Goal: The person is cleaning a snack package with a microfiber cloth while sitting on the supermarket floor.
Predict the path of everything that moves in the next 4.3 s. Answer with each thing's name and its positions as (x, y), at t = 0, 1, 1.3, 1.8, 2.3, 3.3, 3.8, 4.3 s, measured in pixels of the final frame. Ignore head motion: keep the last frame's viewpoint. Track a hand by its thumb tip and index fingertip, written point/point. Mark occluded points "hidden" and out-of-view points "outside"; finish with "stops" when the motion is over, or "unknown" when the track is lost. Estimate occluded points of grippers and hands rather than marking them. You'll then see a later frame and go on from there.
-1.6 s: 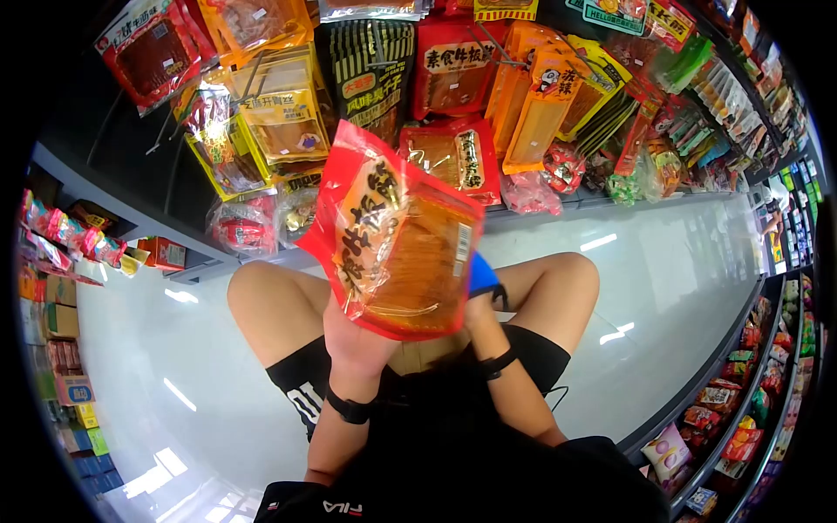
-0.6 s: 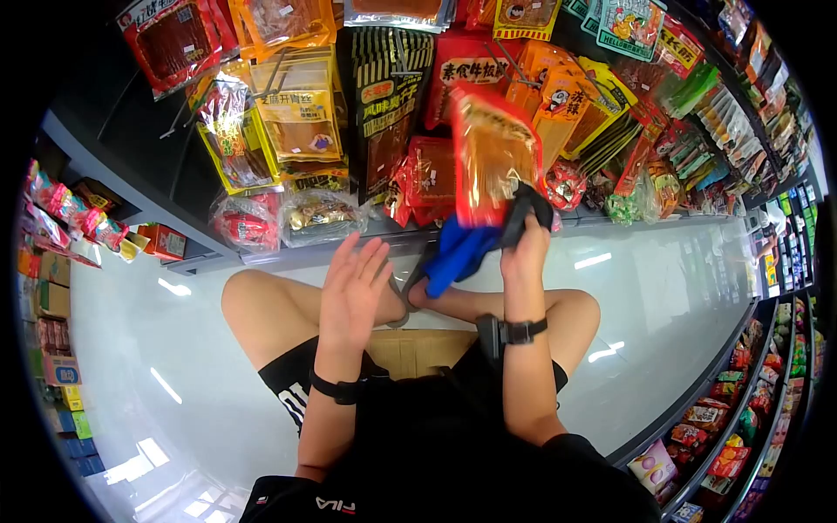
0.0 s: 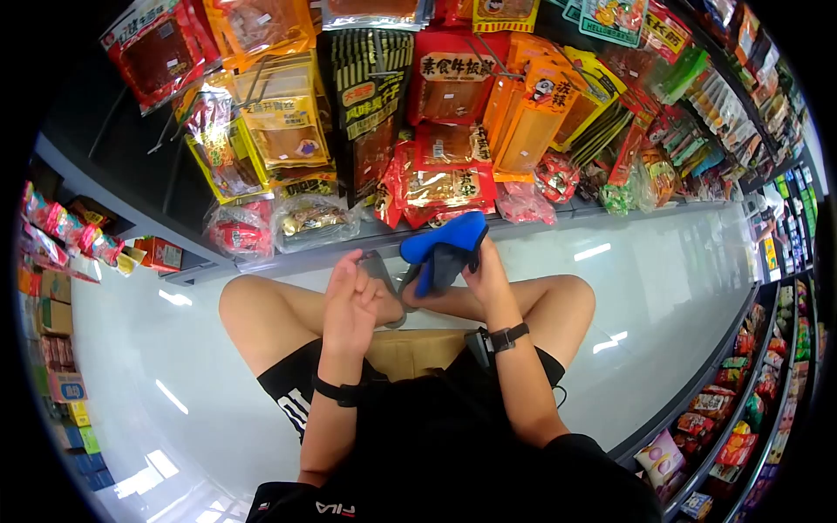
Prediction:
blue and gray microfiber cloth: (445, 250) (399, 259) (376, 266) (344, 251) (347, 270) (376, 256) (436, 258) (419, 283)
red snack packet: (454, 81) (454, 81) (454, 81) (439, 87) (469, 124) (442, 223) (476, 228) (436, 217)
left hand: (350, 262)/(359, 251) (385, 287)/(397, 277) (348, 260)/(381, 243) (325, 255)/(351, 236) (320, 268)/(353, 246) (425, 269)/(408, 241) (470, 305)/(470, 263) (480, 317)/(482, 291)
right hand: (478, 225)/(461, 222) (434, 200)/(428, 176) (432, 110)/(467, 85) (425, 78)/(474, 61) (482, 112)/(475, 109) (479, 264)/(452, 241) (481, 268)/(457, 239) (449, 280)/(431, 248)

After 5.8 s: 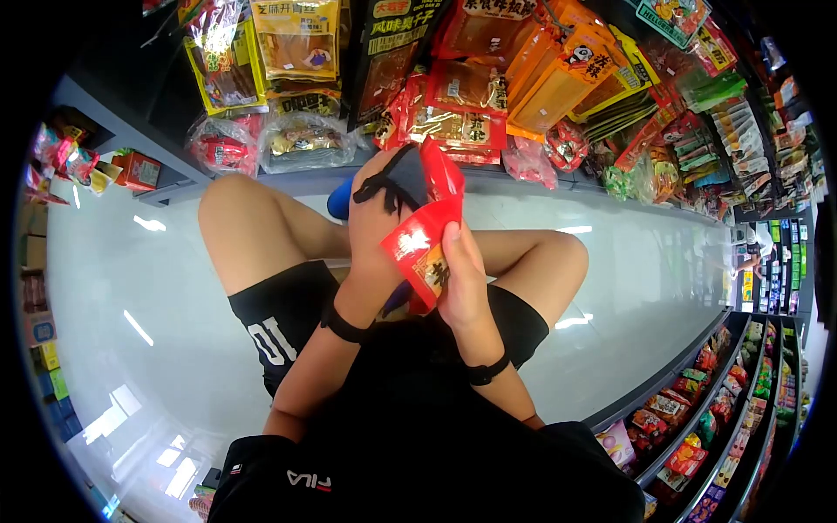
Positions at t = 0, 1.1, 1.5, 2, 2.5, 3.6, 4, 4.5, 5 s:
blue and gray microfiber cloth: (386, 183) (376, 203) (360, 210) (361, 210) (352, 224) (402, 223) (404, 221) (442, 218) (386, 234)
red snack packet: (430, 229) (463, 219) (476, 194) (442, 157) (461, 155) (480, 159) (526, 167) (496, 162) (477, 162)
left hand: (430, 198)/(410, 151) (394, 203)/(403, 182) (349, 180)/(355, 173) (351, 189)/(335, 164) (327, 192)/(328, 190) (421, 215)/(421, 207) (401, 201)/(410, 195) (420, 251)/(463, 212) (421, 243)/(420, 225)
right hand: (453, 221)/(429, 195) (512, 213)/(484, 184) (530, 225)/(503, 196) (431, 209)/(446, 171) (447, 223)/(465, 180) (493, 179)/(495, 158) (524, 183)/(530, 168) (504, 185)/(482, 174) (486, 194)/(483, 168)

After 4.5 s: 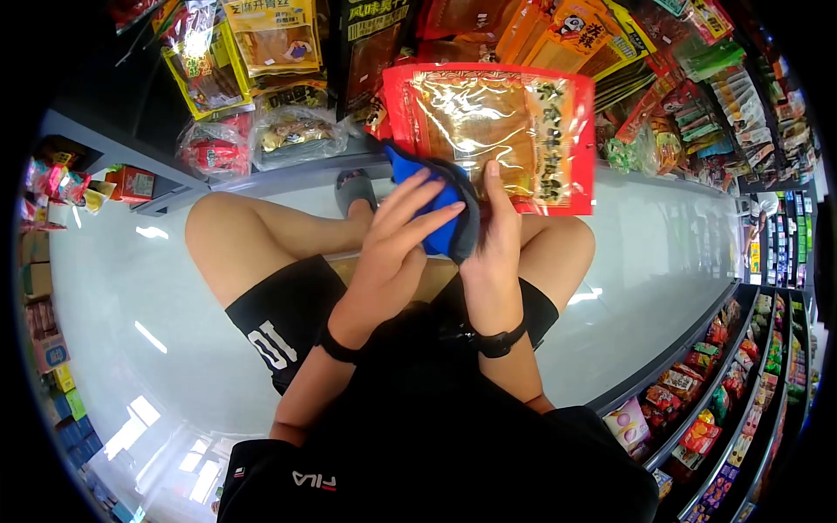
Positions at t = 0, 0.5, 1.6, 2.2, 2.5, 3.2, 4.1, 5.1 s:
blue and gray microfiber cloth: (434, 203) (378, 223) (376, 248) (380, 236) (451, 217) (437, 208) (404, 199) (455, 211)
red snack packet: (489, 139) (467, 140) (509, 153) (444, 171) (485, 168) (477, 173) (462, 226) (500, 163)
left hand: (415, 239)/(455, 194) (416, 230)/(414, 211) (406, 235)/(402, 229) (420, 217)/(404, 166) (474, 272)/(515, 221) (453, 255)/(456, 146) (423, 197)/(400, 150) (467, 278)/(520, 243)
right hand: (498, 163)/(475, 153) (478, 173)/(475, 146) (521, 182)/(541, 157) (456, 187)/(493, 151) (482, 233)/(473, 197) (480, 229)/(457, 186) (463, 208)/(432, 197) (477, 210)/(484, 170)

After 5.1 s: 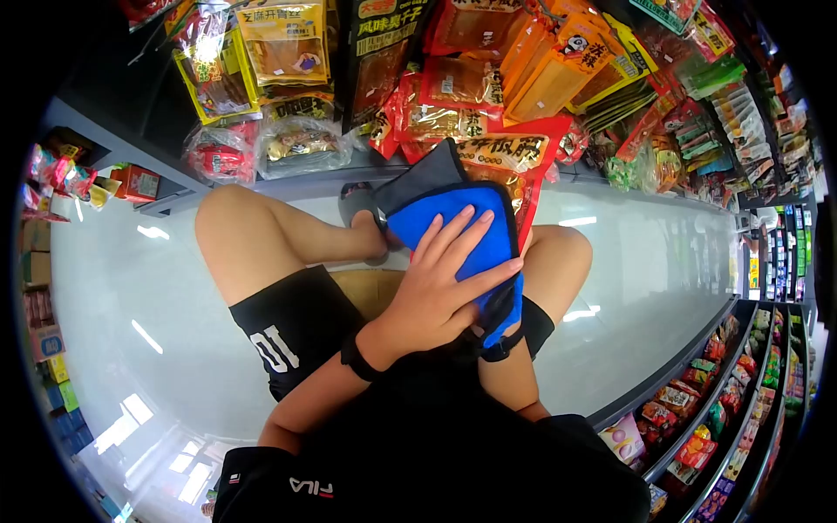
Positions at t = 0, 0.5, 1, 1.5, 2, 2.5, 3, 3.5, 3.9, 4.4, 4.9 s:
blue and gray microfiber cloth: (455, 229) (459, 268) (366, 219) (329, 214) (329, 224) (334, 213) (355, 229) (335, 225) (322, 225) (328, 222) (325, 214)
red snack packet: (500, 183) (512, 213) (462, 224) (437, 208) (440, 199) (422, 202) (455, 187) (484, 212) (484, 100) (441, 77) (441, 77)
red snack packet: (473, 24) (473, 24) (473, 24) (473, 24) (473, 24) (473, 24) (473, 24) (473, 24) (473, 24) (473, 24) outside
left hand: (465, 294)/(517, 262) (456, 293)/(483, 251) (385, 240)/(383, 209) (395, 236)/(393, 192) (329, 194)/(366, 183) (404, 241)/(403, 202) (416, 254)/(414, 219) (364, 216)/(367, 201) (347, 215)/(348, 196) (350, 215)/(350, 197) (340, 199)/(347, 186)
right hand: (476, 229)/(484, 189) (503, 245)/(521, 214) (502, 250)/(496, 219) (516, 198)/(483, 180) (480, 205)/(479, 177) (459, 203)/(457, 179) (493, 194)/(496, 178) (502, 197)/(505, 183) (494, 120)/(502, 110) (468, 105)/(459, 95) outside/(458, 6)

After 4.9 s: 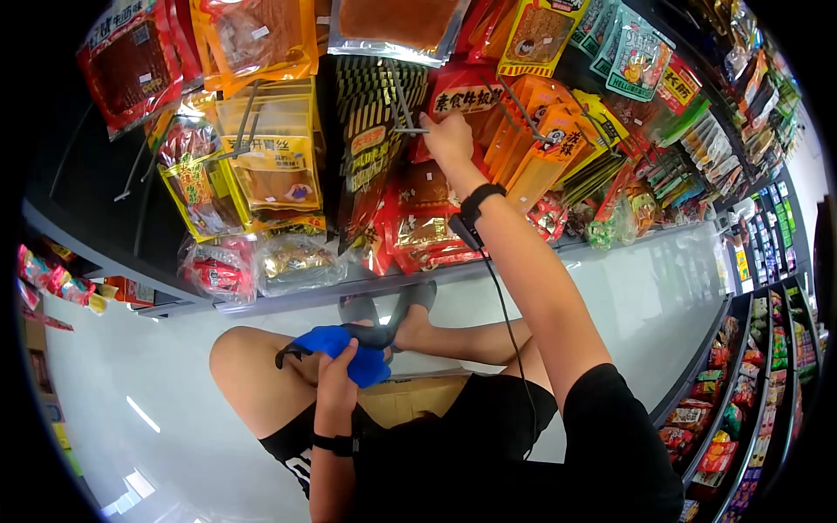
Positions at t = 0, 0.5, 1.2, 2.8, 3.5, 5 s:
blue and gray microfiber cloth: (343, 352) (343, 348) (360, 361) (360, 348) (368, 344) (365, 357)
red snack packet: (460, 111) (460, 143) (654, 462) (372, 406) (409, 377) (456, 425)
left hand: (355, 337)/(358, 322) (357, 335)/(357, 326) (351, 344)/(371, 328) (382, 326)/(392, 317) (394, 330)/(395, 321) (402, 340)/(409, 323)
right hand: (424, 111)/(441, 117) (471, 135)/(470, 146) (553, 293)/(536, 267) (522, 454)/(518, 465) (395, 295)/(380, 298) (548, 374)/(542, 362)

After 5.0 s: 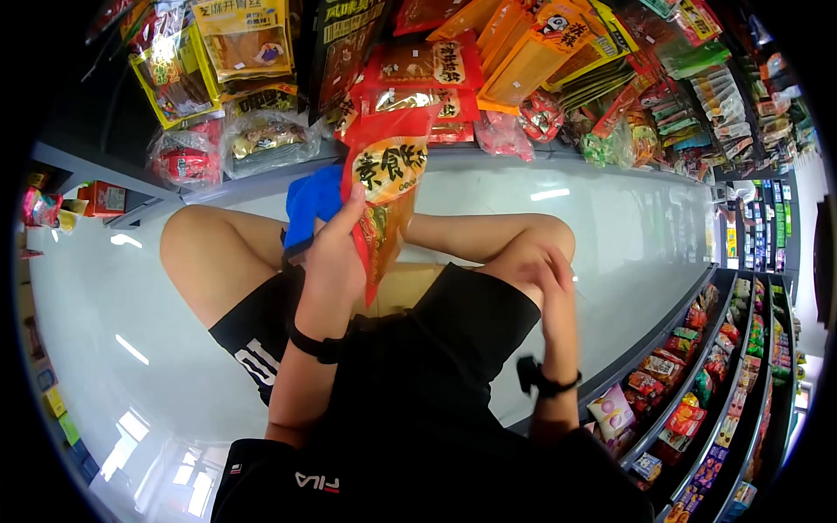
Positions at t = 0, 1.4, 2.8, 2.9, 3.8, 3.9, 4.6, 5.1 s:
blue and gray microfiber cloth: (314, 205) (424, 263) (363, 227) (358, 229) (417, 267) (415, 262) (393, 253) (316, 238)
red snack packet: (385, 196) (422, 179) (437, 241) (444, 243) (479, 163) (487, 163) (486, 168) (443, 184)
left hand: (359, 183)/(370, 168) (477, 287)/(489, 233) (382, 215)/(374, 182) (373, 220)/(367, 187) (444, 244)/(450, 204) (438, 240)/(439, 197) (416, 225)/(405, 182) (381, 217)/(379, 184)
right hand: (533, 260)/(527, 246) (406, 232)/(391, 206) (452, 226)/(419, 209) (462, 227)/(430, 213) (520, 178)/(491, 150) (528, 180)/(496, 149) (537, 190)/(510, 151) (525, 188)/(491, 152)

